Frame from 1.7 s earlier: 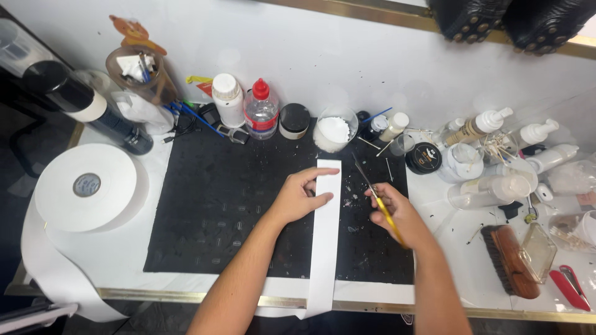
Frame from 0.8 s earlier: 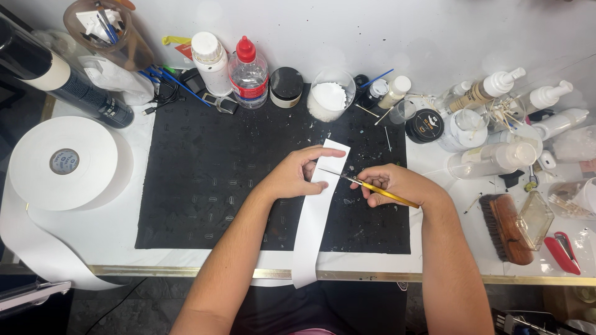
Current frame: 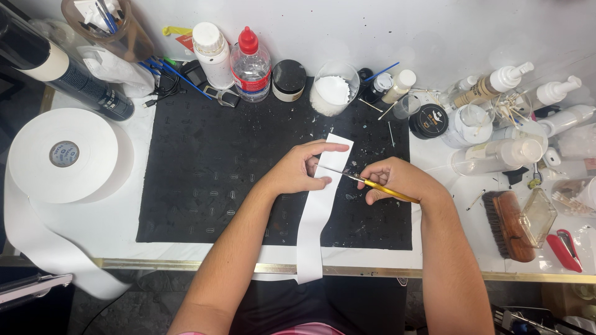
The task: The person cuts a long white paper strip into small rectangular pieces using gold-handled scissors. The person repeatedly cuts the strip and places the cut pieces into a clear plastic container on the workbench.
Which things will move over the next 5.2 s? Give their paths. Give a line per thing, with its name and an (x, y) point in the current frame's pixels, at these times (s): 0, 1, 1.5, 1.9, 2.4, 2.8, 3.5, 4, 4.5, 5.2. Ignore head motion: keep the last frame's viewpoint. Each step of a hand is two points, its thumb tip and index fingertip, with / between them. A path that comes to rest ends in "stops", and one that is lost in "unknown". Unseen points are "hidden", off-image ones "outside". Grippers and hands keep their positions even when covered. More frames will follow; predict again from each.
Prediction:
gold-handled scissors: (367, 182) (384, 179) (388, 178) (378, 169) (367, 166) (388, 158) (379, 188) (376, 186) (378, 188) (382, 188)
long white paper strip: (315, 210) (339, 203) (334, 207) (349, 220) (339, 218) (337, 208) (324, 206) (322, 206) (325, 211) (317, 209)
small white paper piece: hidden hidden hidden hidden hidden hidden hidden hidden (341, 131) (334, 89)
left hand: (327, 184)/(347, 148) (326, 128)/(336, 85) (318, 137)/(340, 94) (356, 176)/(362, 134) (346, 173)/(348, 135) (347, 176)/(352, 162) (337, 181)/(352, 152) (336, 183)/(352, 152) (333, 166)/(343, 128) (322, 131)/(340, 91)
right hand: (363, 206)/(360, 190) (384, 199)/(369, 185) (375, 192)/(371, 179) (359, 184)/(364, 167) (352, 182)/(356, 166) (370, 166)/(374, 157) (380, 208)/(367, 192) (373, 210)/(369, 193) (378, 197)/(372, 196) (378, 212)/(371, 193)

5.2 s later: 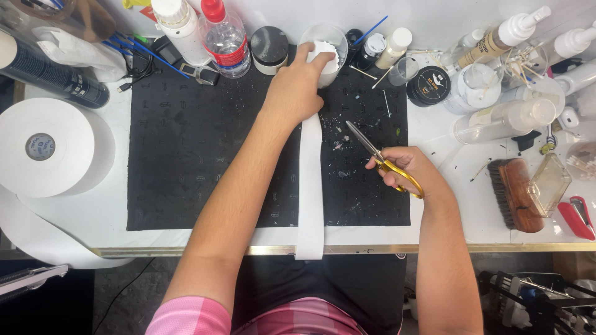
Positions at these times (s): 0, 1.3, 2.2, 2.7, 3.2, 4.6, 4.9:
gold-handled scissors: (381, 160) (384, 169) (384, 160) (382, 162) (392, 147) (376, 163) (378, 163)
long white paper strip: (311, 186) (324, 184) (321, 197) (310, 185) (339, 196) (322, 187) (314, 196)
small white paper piece: hidden hidden (333, 109) (322, 56) hidden hidden hidden
left hand: (312, 102)/(330, 54) (330, 161)/(346, 129) (328, 152)/(338, 110) (316, 108)/(323, 62) (349, 153)/(356, 94) (331, 165)/(345, 132) (329, 160)/(342, 122)
right hand: (376, 186)/(370, 167) (387, 200)/(374, 176) (382, 182)/(377, 167) (383, 187)/(372, 168) (371, 164)/(374, 148) (377, 194)/(366, 168) (380, 192)/(373, 172)

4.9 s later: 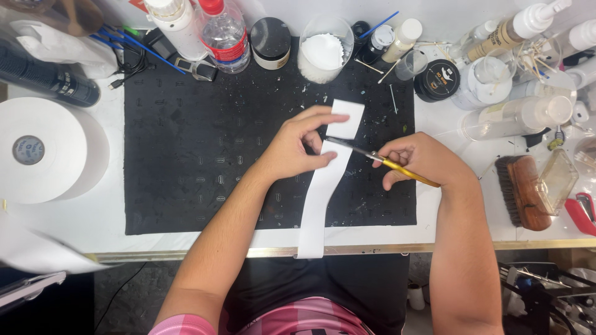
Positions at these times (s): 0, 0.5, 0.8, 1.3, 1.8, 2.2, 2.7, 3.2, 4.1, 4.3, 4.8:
gold-handled scissors: (381, 159) (383, 165) (388, 159) (390, 131) (394, 166) (370, 164) (368, 163) (385, 165) (386, 163) (388, 157) (380, 140)
long white paper strip: (318, 195) (305, 184) (303, 184) (340, 195) (317, 185) (317, 190) (314, 189) (306, 173) (342, 191) (343, 190) (338, 198)
small white paper piece: (346, 119) (322, 52) (321, 44) hidden hidden hidden hidden hidden hidden hidden hidden
left hand: (332, 158)/(345, 119) (317, 106)/(321, 54) (314, 104)/(330, 48) (356, 158)/(347, 115) (330, 159)/(338, 117) (337, 170)/(346, 114) (335, 171)/(342, 114) (324, 94)/(322, 26) (301, 83)/(307, 64) (308, 88)/(318, 60) (352, 144)/(336, 131)
right hand: (383, 189)/(376, 168) (387, 178)/(375, 172) (386, 182)/(373, 164) (361, 146)/(372, 131) (391, 190)/(382, 167) (374, 191)/(365, 173) (371, 190)/(367, 172) (380, 182)/(374, 170) (380, 191)/(375, 169) (381, 182)/(375, 164) (352, 155)/(363, 138)

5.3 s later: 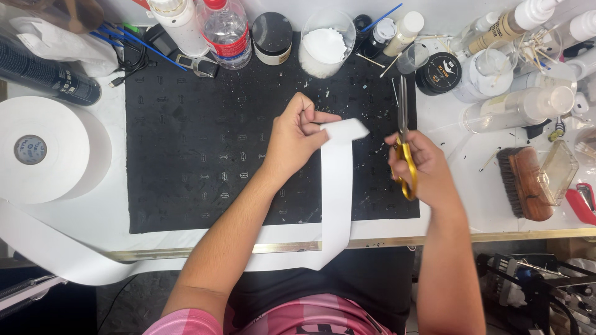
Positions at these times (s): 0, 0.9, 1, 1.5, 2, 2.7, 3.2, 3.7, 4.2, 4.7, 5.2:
gold-handled scissors: (404, 141) (383, 161) (393, 163) (376, 174) (374, 164) (378, 167) (374, 168) (375, 166) (386, 162) (387, 143) (396, 146)
long white paper strip: (337, 191) (315, 180) (313, 177) (307, 187) (305, 187) (288, 194) (287, 196) (289, 196) (294, 187) (348, 213) (329, 198)
small white paper piece: hidden hidden hidden hidden hidden (352, 116) (356, 122) (348, 101) (319, 46) hidden hidden
left hand: (333, 127)/(312, 121) (337, 144)/(347, 110) (334, 148)/(349, 112) (333, 161)/(351, 116) (332, 163)/(350, 119) (330, 162)/(347, 114) (331, 169)/(350, 120) (329, 155)/(341, 99) (312, 95)/(316, 48) (357, 151)/(347, 118) (345, 166)/(352, 138)
right hand: (389, 162)/(390, 142) (369, 183)/(380, 166) (392, 194)/(387, 172) (384, 201)/(376, 188) (382, 191)/(380, 181) (377, 189)/(395, 187) (376, 189)/(386, 188) (378, 187)/(386, 187) (392, 191)/(385, 180) (357, 167)/(366, 155) (390, 173)/(387, 157)

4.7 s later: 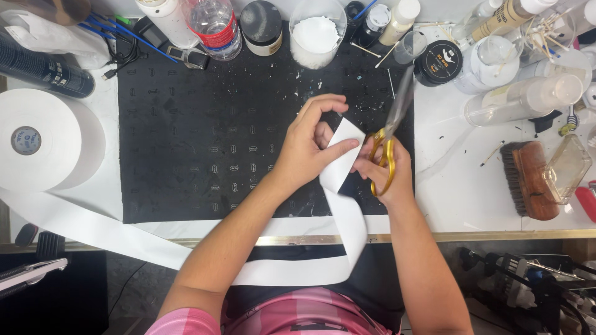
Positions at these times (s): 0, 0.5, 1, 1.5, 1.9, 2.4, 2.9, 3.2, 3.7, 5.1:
gold-handled scissors: (386, 135) (396, 138) (386, 167) (377, 159) (380, 157) (389, 159) (400, 133) (396, 123) (412, 140) (391, 159)
long white paper strip: (345, 207) (325, 191) (318, 192) (318, 193) (316, 197) (320, 182) (326, 193) (339, 195) (320, 185) (305, 193)
small white paper piece: hidden hidden hidden hidden (350, 116) (323, 35) hidden hidden hidden hidden
left hand: (354, 143)/(343, 109) (342, 159)/(350, 129) (339, 160)/(348, 123) (340, 162)/(348, 124) (339, 160)/(348, 114) (318, 89)/(321, 37) (351, 129)/(354, 81) (357, 146)/(341, 119) (339, 152)/(349, 122) (331, 140)/(338, 90)
right hand: (356, 160)/(365, 148) (390, 167)/(387, 150) (394, 197)/(385, 179) (381, 187)/(381, 175) (384, 186)/(402, 177) (396, 172)/(393, 176) (391, 154)/(380, 147) (366, 147)/(372, 140) (408, 176)/(404, 159) (395, 178)/(396, 180)

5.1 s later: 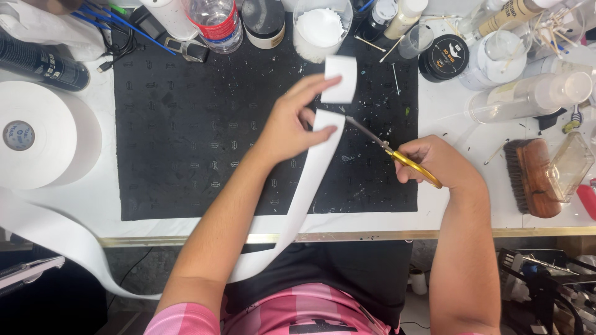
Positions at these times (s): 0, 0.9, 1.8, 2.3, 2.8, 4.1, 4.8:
gold-handled scissors: (392, 152) (404, 132) (417, 160) (405, 161) (390, 153) (397, 151) (402, 134)
long white paper strip: (306, 186) (328, 178) (330, 181) (330, 178) (330, 177) (303, 167) (308, 166)
left hand: (332, 132)/(340, 80) (347, 114)/(354, 73) (347, 146)/(354, 116) (344, 148)/(354, 113) (345, 152)/(356, 116) (313, 73)/(316, 25) (304, 75)/(308, 37)
right hand: (396, 171)/(397, 173) (392, 154)/(384, 146) (425, 192)/(412, 172) (420, 197)/(403, 176) (403, 190)/(392, 167) (406, 176)/(397, 170) (391, 146)/(377, 146)

